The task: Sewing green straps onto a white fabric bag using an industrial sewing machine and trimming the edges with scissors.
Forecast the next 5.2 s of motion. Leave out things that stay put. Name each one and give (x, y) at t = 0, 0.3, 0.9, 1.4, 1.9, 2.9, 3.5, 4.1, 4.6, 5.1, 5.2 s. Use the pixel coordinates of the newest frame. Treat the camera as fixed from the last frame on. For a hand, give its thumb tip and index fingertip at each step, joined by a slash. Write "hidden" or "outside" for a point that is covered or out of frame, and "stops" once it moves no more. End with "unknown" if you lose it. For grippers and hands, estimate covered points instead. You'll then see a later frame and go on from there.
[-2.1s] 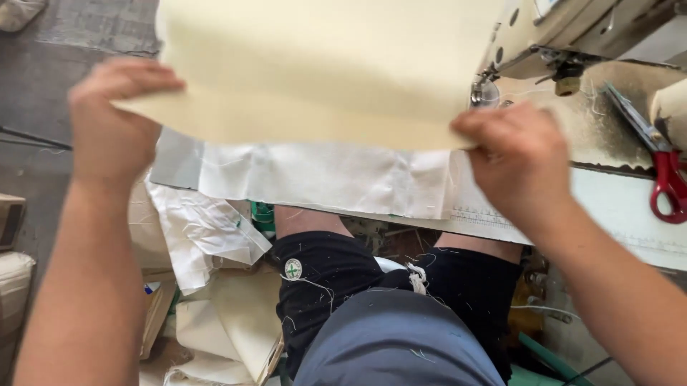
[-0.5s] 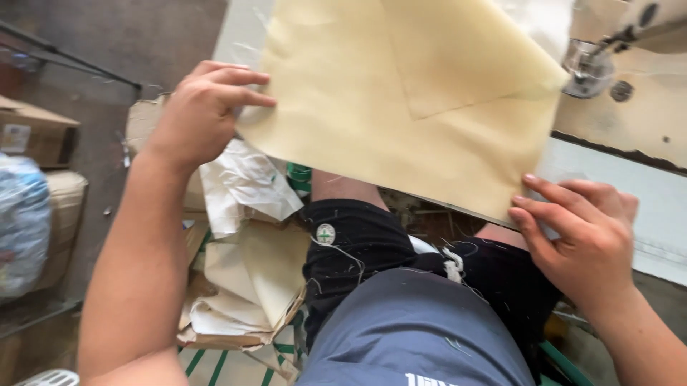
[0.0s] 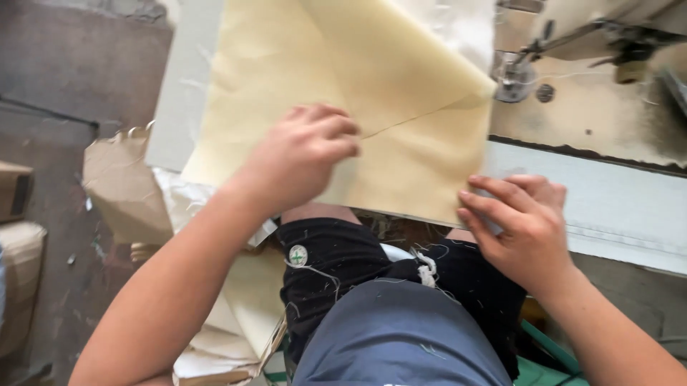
cream fabric sheet: (343, 80) (314, 60) (368, 75) (366, 79) (359, 78) (197, 166) (360, 90) (346, 81) (359, 83) (341, 84) (340, 84)
left hand: (321, 136)/(347, 134) (437, 52)/outside (238, 28)/(214, 51) (235, 46)/(214, 44) (229, 48)/(215, 45) (20, 161)/(58, 128) outside (235, 32)/(209, 12) (235, 23)/(217, 18) (248, 27)/(224, 24) (242, 23)/(216, 19)
right hand: (462, 204)/(464, 197) (464, 208)/(467, 201) (463, 207)/(466, 198) (463, 206)/(465, 200) (465, 209)/(466, 201) (267, 141)/(241, 42) (483, 178)/(486, 127) (467, 218)/(468, 211) (474, 214)/(473, 213) (484, 205)/(483, 202) (482, 211)/(480, 206)

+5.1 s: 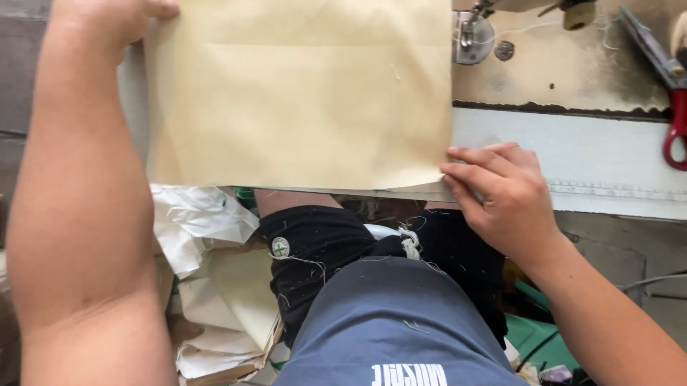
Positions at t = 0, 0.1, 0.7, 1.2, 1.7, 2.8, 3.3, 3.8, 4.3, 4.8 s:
cream fabric sheet: (301, 64) (301, 65) (299, 65) (309, 65) (300, 44) (368, 100) (332, 82) stops
white hemmed fabric strip: (220, 218) (220, 218) (220, 218) (220, 218) hidden hidden (195, 209) (238, 263) (278, 320) (444, 246)
left hand: (186, 13)/(159, 13) (178, 10)/(150, 8) (178, 9)/(140, 11) (294, 6)/outside (442, 65)/(458, 3) (340, 125)/(323, 73) (244, 215)/(232, 221) (249, 299)/(249, 302) (141, 366)/(154, 340) (273, 230)/(277, 227)
right hand: (450, 173)/(448, 170) (448, 179)/(445, 174) (459, 188)/(441, 178) (455, 188)/(444, 182) (455, 182)/(445, 174) (480, 174)/(459, 169) unknown

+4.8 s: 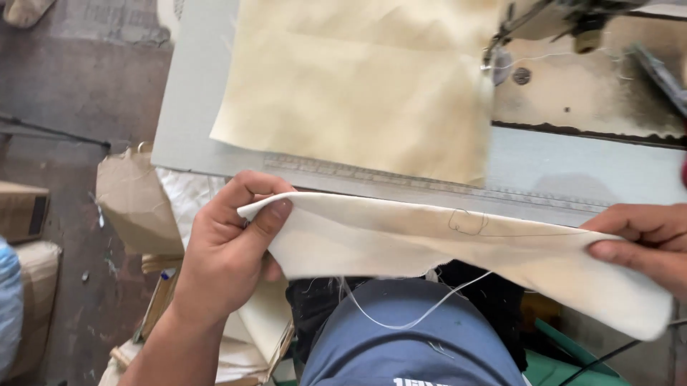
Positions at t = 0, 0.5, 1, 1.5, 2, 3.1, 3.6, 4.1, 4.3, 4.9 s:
cream fabric sheet: (360, 70) (360, 70) (360, 70) (360, 70) (360, 70) (360, 70) (360, 70) (360, 70) (360, 70) (372, 9)
white hemmed fabric strip: (451, 244) (464, 207) (495, 262) (373, 278) (372, 103) (349, 92) (346, 102) (344, 98) (344, 102) (348, 97)
left hand: (296, 206)/(300, 205) (420, 175)/(427, 168) (427, 252)/(460, 241) (229, 239)/(227, 236) (240, 34)/(242, 50) (455, 66)/(443, 66) (451, 78)/(439, 74) (451, 78)/(446, 68) (467, 87)/(486, 75) (486, 121)/(488, 84)
right hand: (593, 242)/(578, 232) (501, 202)/(495, 178) (653, 271)/(662, 260) (542, 285)/(539, 285) (510, 114)/(521, 77) (489, 159)/(493, 161) (493, 166)/(487, 167) (481, 154)/(488, 154) (479, 160)/(486, 144) (480, 156)/(491, 107)

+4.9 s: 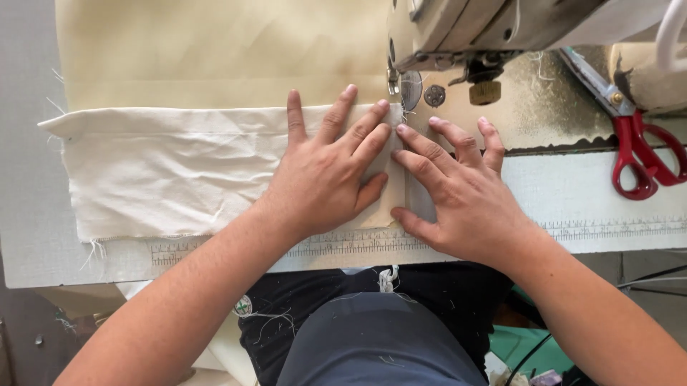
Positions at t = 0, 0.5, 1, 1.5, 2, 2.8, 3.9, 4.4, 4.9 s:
cream fabric sheet: (225, 54) (210, 17) (218, 55) (222, 73) (217, 66) outside outside outside outside
white hemmed fabric strip: (225, 169) (219, 148) (224, 147) (221, 145) (221, 145) (218, 82) (204, 44) (202, 44) (253, 64)
left hand: (390, 176)/(388, 126) (390, 166)/(387, 105) (393, 173)/(389, 100) (383, 169)/(385, 99) (385, 180)/(383, 101) (391, 118)/(389, 41) (384, 68)/outside (379, 66)/outside outside
right hand: (391, 216)/(394, 155) (389, 200)/(392, 141) (444, 121)/(486, 85) (418, 198)/(392, 180) (411, 211)/(396, 208) (415, 159)/(393, 138) unknown

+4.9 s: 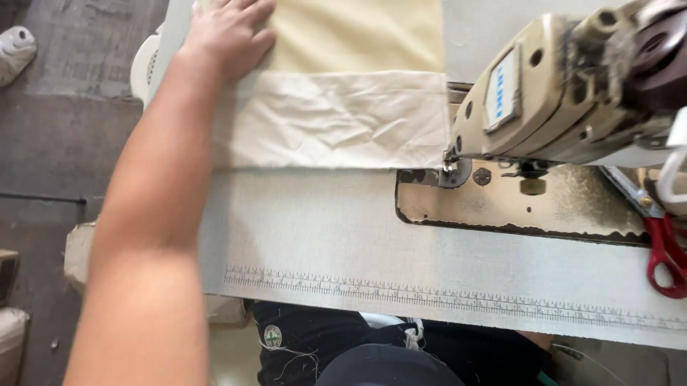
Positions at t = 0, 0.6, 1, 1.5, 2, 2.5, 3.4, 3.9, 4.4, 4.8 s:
cream fabric sheet: (338, 38) (277, 212) (281, 219) (293, 221) (287, 223) (294, 218) (274, 196) (290, 201) (294, 239) (303, 230)
white bag with green straps: hidden (152, 166) (142, 188) (158, 217) (161, 228) (175, 197) (182, 175) (169, 160) (187, 142) (185, 178)
white hemmed fabric strip: (333, 120) (371, 256) (382, 255) (393, 278) (392, 278) (401, 274) (412, 237) (406, 238) (400, 251) (405, 250)
left hand: (269, 32)/(267, 22) (197, 221)/(158, 203) (192, 248)/(157, 234) (428, 266)/(404, 249) (438, 237)/(441, 196) (444, 249)/(442, 186) (370, 188)/(368, 126) (162, 257)/(185, 212) unknown
right hand: (661, 345)/(636, 340) (410, 345)/(393, 300) (412, 337)/(405, 330) (413, 337)/(408, 337) (425, 342)/(423, 348) (448, 229)/(453, 191) (459, 240)/(462, 199) (431, 345)/(424, 329) (423, 349)/(412, 335) (422, 349)/(411, 341)

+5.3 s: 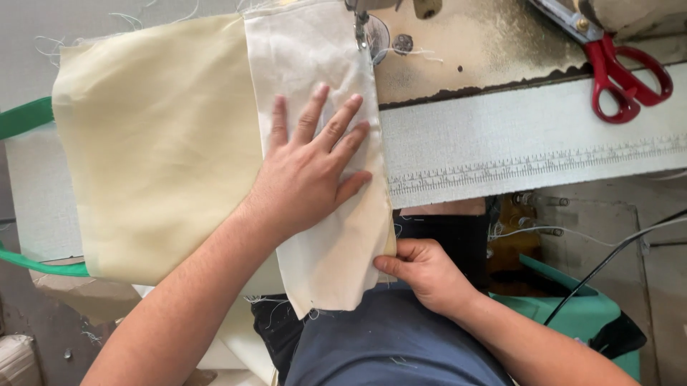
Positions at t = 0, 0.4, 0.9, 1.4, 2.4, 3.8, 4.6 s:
cream fabric sheet: (199, 150) (189, 129) (180, 96) (196, 111) (195, 130) (188, 59) (176, 49)
white bag with green straps: (32, 120) (33, 113) (36, 45) (50, 191) (50, 191) (53, 130) (39, 106)
white hemmed fabric strip: (320, 150) (314, 136) (311, 89) (314, 85) (310, 94) (298, 18) (294, 5)
left hand: (368, 174)/(364, 119) (371, 176)/(356, 113) (361, 122)/(351, 56) (368, 193)/(357, 125) (311, 175)/(307, 179) (363, 139)/(358, 75) (363, 137)/(356, 80)
right hand: (376, 261)/(370, 261) (374, 198)/(379, 165) (361, 150)/(364, 112) (402, 151)/(398, 121) (384, 212)/(381, 192) (382, 164)/(387, 151) (393, 144)/(372, 124)

